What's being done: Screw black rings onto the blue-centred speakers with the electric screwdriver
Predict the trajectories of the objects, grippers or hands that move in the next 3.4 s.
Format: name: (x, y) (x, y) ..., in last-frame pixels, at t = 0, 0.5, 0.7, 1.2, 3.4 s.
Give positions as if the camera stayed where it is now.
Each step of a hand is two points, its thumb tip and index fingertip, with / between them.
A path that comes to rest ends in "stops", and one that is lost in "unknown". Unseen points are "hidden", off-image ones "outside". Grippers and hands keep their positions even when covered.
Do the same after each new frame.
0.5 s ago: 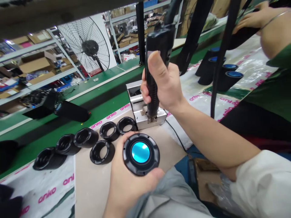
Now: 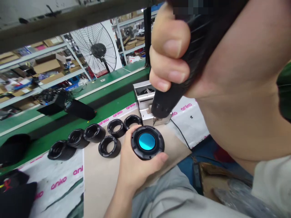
black electric screwdriver: (160, 65) (152, 56) (156, 56) (169, 63) hidden
black speaker with blue centre: (147, 144) (148, 143) (148, 144) (146, 145) (149, 136)
black plastic ring: (147, 142) (148, 142) (148, 143) (146, 143) (149, 135)

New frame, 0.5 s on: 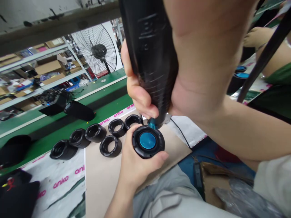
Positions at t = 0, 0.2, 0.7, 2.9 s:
black electric screwdriver: (152, 58) (155, 58) (168, 64) hidden
black speaker with blue centre: (148, 142) (148, 144) (146, 144) (149, 136)
black plastic ring: (148, 142) (148, 142) (146, 143) (149, 134)
right hand: (116, 30)/(110, 62) (111, 26)/(110, 59) (164, 40)/(158, 73) unknown

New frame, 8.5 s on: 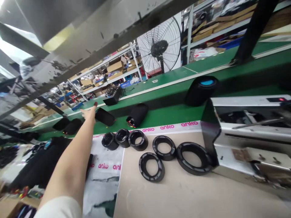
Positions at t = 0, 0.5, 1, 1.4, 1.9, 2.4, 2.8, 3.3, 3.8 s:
black electric screwdriver: hidden hidden (250, 135) (171, 196) outside outside outside outside (165, 167)
black speaker with blue centre: (105, 116) (85, 108) (124, 207) (136, 199) (158, 207) (160, 214) (160, 215) outside outside
left hand: (97, 102)/(93, 103) (81, 99)/(69, 98) outside/(108, 190) outside/(113, 185) outside/(112, 192) outside/(123, 183) outside/(120, 187) outside/(145, 196) outside/(138, 211)

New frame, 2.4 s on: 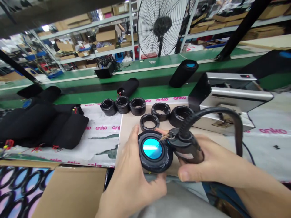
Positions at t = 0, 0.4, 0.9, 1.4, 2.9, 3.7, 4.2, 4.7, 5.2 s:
black electric screwdriver: (187, 148) (188, 146) (188, 148) (168, 116) (196, 127) (185, 130) outside hidden outside
black speaker with blue centre: (154, 152) (156, 151) (158, 162) (146, 169) (163, 140) (163, 143) (157, 144) (201, 135) (207, 136)
black plastic ring: (161, 110) (161, 110) (161, 110) hidden (162, 139) (161, 142) (152, 144) (189, 137) (194, 137)
left hand: (160, 171)/(137, 123) (162, 174)/(135, 125) (170, 212)/(156, 130) (150, 216)/(150, 139) (196, 163)/(151, 118) (197, 171)/(150, 115) (188, 159)/(156, 122) (259, 152)/(215, 112) (266, 153)/(218, 112)
right hand: (178, 180)/(156, 148) (169, 135)/(161, 132) (179, 146)/(161, 138) (162, 126)/(159, 110) (178, 150)/(167, 121) (177, 153)/(164, 127) outside outside unknown

